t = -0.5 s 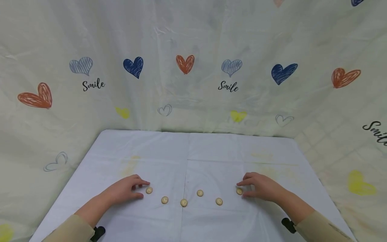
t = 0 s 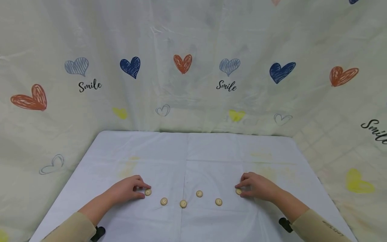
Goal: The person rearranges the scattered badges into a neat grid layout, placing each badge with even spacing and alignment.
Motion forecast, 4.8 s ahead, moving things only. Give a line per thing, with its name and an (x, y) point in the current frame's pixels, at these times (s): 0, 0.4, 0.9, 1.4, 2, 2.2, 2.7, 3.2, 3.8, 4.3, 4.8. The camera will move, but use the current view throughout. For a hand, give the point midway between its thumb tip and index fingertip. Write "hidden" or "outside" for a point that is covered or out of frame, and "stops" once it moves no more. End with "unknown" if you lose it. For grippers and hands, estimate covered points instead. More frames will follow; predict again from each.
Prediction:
small round tan badge: (238, 192) (239, 191) (236, 187) (219, 174) (196, 165) stops
small round tan badge: (218, 202) (218, 202) (218, 202) (218, 202) (218, 202) (218, 202) (218, 202) (218, 202) (219, 202) (219, 202) (220, 194)
right hand: (244, 193) (245, 194) (242, 189) (224, 176) (201, 167) (198, 166) (203, 170) (227, 181) (225, 202) (225, 205) (226, 196)

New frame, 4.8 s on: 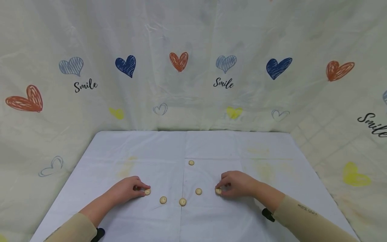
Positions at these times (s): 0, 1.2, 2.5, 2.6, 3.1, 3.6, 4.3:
small round tan badge: (218, 191) (206, 163) stops
small round tan badge: (198, 191) (198, 191) (198, 191) (198, 191) (199, 192) (198, 192) (214, 173)
right hand: (224, 192) (212, 163) (209, 186) (207, 188) (205, 193) (204, 194) (220, 174)

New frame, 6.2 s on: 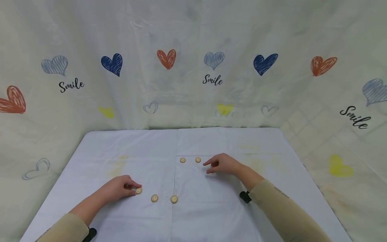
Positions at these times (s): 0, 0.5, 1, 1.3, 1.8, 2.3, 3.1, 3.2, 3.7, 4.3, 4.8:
small round tan badge: (174, 199) (174, 199) (174, 199) (174, 199) (174, 199) (176, 195) (211, 169) (217, 167) stops
right hand: (210, 170) (203, 176) (189, 190) (183, 197) (178, 201) (180, 198) (216, 171) (221, 169) stops

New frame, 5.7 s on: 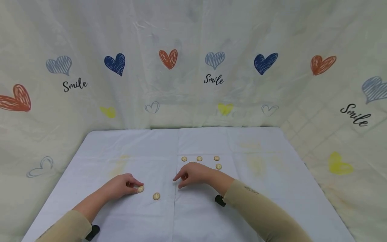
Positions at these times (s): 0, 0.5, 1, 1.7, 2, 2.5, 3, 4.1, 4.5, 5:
small round tan badge: (157, 196) (157, 196) (157, 197) (159, 192) (164, 186) (191, 170) (203, 167) stops
right hand: (181, 186) (165, 195) (161, 199) (163, 195) (168, 188) (195, 173) (208, 168) (206, 167) (219, 162) (224, 167)

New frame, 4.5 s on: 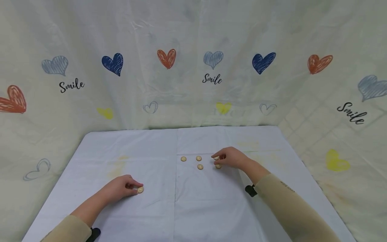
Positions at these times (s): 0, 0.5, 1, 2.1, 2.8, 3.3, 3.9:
small round tan badge: (140, 190) (141, 190) (141, 189) (168, 171) (181, 167) stops
left hand: (145, 191) (145, 191) (145, 191) (172, 174) (186, 168) stops
right hand: (218, 162) (223, 166) stops

